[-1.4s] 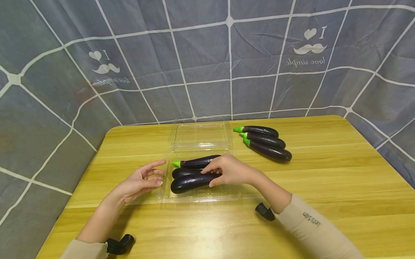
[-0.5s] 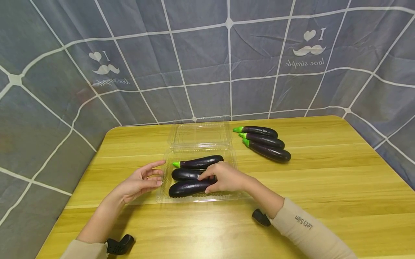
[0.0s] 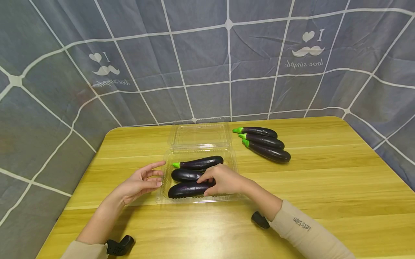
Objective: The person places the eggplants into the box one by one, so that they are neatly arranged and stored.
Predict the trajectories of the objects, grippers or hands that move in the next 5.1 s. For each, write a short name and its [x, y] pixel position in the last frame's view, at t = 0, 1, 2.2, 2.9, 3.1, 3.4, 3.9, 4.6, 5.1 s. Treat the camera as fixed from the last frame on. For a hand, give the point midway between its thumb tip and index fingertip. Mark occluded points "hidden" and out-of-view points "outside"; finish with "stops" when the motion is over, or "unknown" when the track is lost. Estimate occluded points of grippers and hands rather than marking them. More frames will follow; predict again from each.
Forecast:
right hand: [199, 191] [222, 174] [271, 159] [281, 151] [281, 150] [282, 150] [281, 151] [280, 155] [278, 157]

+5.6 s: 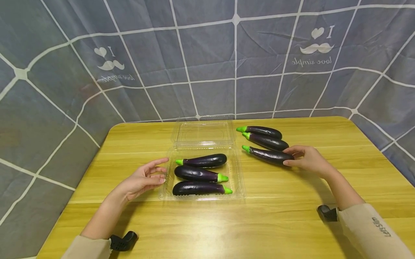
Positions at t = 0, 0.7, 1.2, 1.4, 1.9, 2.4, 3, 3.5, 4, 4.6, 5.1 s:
dark purple eggplant: [269, 155] [266, 150] [257, 146] [252, 145] [239, 146] [224, 148] [209, 153] [203, 154] stops
right hand: [282, 158] [279, 152] [270, 147] [266, 146] [252, 145] [237, 147] [221, 152] [214, 152] stops

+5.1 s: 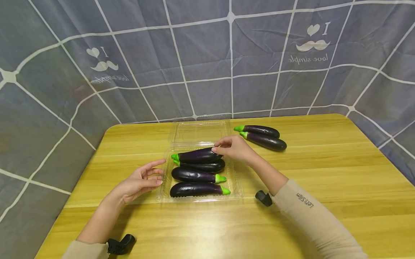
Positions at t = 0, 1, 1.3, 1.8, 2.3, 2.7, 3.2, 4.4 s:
right hand: [212, 149] [220, 146] [223, 145] [233, 145] [247, 145] [260, 144] [271, 143] [276, 142]

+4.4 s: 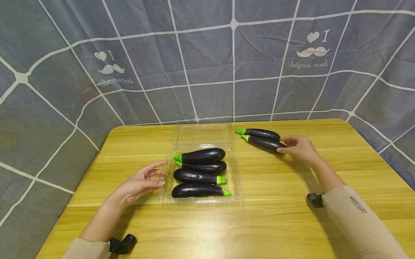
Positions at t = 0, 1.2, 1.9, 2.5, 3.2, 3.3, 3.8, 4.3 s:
dark purple eggplant: [265, 144] [264, 149] [263, 148] [261, 147] [249, 148] [246, 148] [234, 151] [217, 155]
right hand: [277, 145] [275, 151] [277, 151] [276, 150] [266, 151] [264, 152] [251, 154] [235, 158]

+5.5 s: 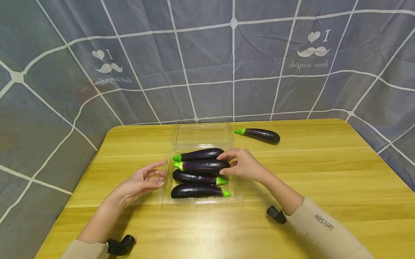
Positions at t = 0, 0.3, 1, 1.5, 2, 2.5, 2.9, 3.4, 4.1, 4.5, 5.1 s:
right hand: [217, 167] [215, 168] [211, 169] [211, 169] [211, 170] [216, 166] [228, 156] [245, 150] [267, 141] [273, 137] [273, 133]

